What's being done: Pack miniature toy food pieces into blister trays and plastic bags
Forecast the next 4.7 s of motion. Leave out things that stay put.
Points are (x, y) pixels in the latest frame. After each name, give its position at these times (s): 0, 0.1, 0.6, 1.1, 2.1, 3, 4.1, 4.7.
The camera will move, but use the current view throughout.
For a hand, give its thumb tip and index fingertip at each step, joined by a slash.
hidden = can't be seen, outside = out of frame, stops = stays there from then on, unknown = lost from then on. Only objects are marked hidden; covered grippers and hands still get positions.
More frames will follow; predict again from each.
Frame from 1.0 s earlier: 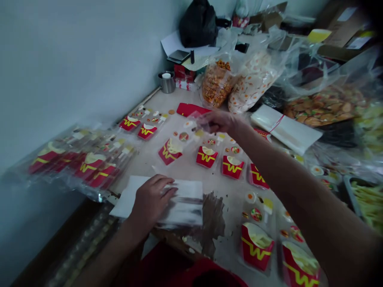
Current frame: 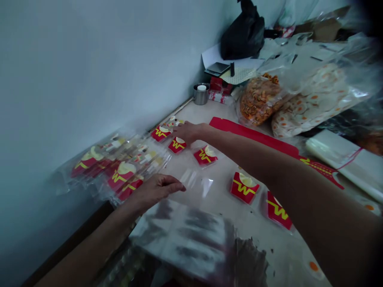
toy food blister tray: (182, 140) (182, 139) (223, 136) (305, 188) (272, 233) (236, 246) (224, 229) (204, 212)
clear plastic bag: (190, 203) (188, 202) (188, 215) (208, 241) (200, 243) (205, 214) (222, 230) (207, 213)
left hand: (184, 186)/(183, 190) (183, 184)/(182, 189) (188, 183)/(185, 190) (230, 208)/(214, 205) (234, 220)/(229, 211) (214, 234)/(220, 220) (241, 255)/(246, 254) (241, 244)/(247, 238)

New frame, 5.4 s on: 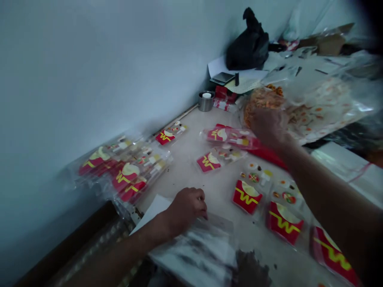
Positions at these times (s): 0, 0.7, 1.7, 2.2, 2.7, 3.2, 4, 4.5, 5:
toy food blister tray: (171, 133) (176, 124) outside outside outside (358, 254) (315, 284) (257, 270) (235, 252)
clear plastic bag: (197, 243) (174, 191) (229, 251) (235, 262) (257, 283) (252, 272) (231, 259) (211, 251) (214, 237)
left hand: (207, 219)/(204, 217) (188, 171)/(186, 175) (266, 221)/(246, 212) (278, 237)/(260, 227) (310, 270)/(283, 240) (302, 272)/(271, 222) (263, 240)/(250, 214) (252, 252)/(259, 230) (214, 244)/(223, 223)

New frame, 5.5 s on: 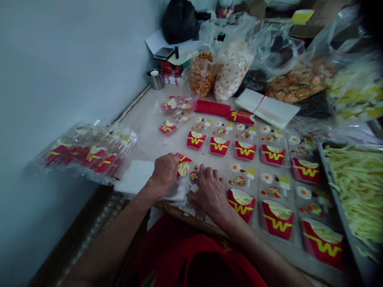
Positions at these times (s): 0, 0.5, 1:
toy food blister tray: (189, 171) (184, 164) (169, 147)
clear plastic bag: (185, 170) (184, 167) (172, 148)
left hand: (176, 162)/(177, 163) (176, 163)/(178, 163) (190, 163)/(192, 162)
right hand: (193, 193)/(201, 167) (201, 173)/(205, 165) (190, 151)/(195, 159)

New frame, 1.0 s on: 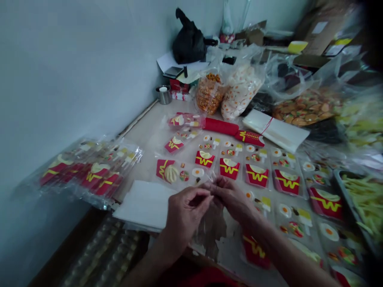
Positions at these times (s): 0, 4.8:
stack of bagged toy food trays: (108, 174) (39, 252)
left hand: (204, 195)/(207, 193) (19, 273)/(20, 274)
right hand: (205, 181)/(208, 188) (43, 250)/(53, 220)

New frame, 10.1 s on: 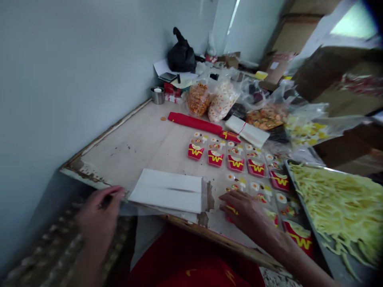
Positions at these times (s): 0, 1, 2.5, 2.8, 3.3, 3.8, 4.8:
toy food blister tray: (197, 147) (193, 139) (211, 134) (216, 130) (209, 147) (192, 164) (182, 152)
clear plastic bag: (144, 209) (158, 164) (172, 171) (178, 168) (170, 168) (168, 170) (177, 154)
left hand: (142, 182)/(140, 181) (170, 156)/(165, 157) (181, 155)/(172, 158) (190, 156)/(180, 158) (187, 153)/(182, 148) (180, 158)/(184, 158) (175, 150)/(174, 151)
right hand: (222, 206)/(216, 202) (197, 155)/(180, 142) (205, 150)/(204, 129) (210, 147)/(210, 123) (206, 164)/(199, 143) (188, 177)/(182, 155) (186, 170)/(192, 155)

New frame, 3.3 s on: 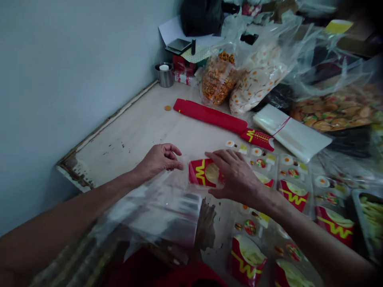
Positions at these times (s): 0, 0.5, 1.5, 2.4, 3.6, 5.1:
toy food blister tray: (214, 174) (186, 192) (178, 165) (126, 148) (120, 140) (120, 140)
toy food blister tray: (235, 155) (235, 155) (235, 155) (235, 155) (220, 157) (194, 183)
clear plastic bag: (157, 190) (153, 194) (174, 164) (129, 149) (123, 140) (123, 140)
clear plastic bag: hidden hidden hidden hidden (141, 183) (150, 191)
left hand: (185, 168)/(180, 157) (173, 176)/(180, 172) (172, 158)/(172, 157) (145, 147)/(144, 146) (164, 163)/(159, 165) (169, 174)/(170, 167)
right hand: (210, 187)/(204, 155) (183, 200)/(178, 169) (184, 185)/(195, 167) (149, 150)/(149, 152) (214, 168)/(205, 141) (192, 195)/(181, 164)

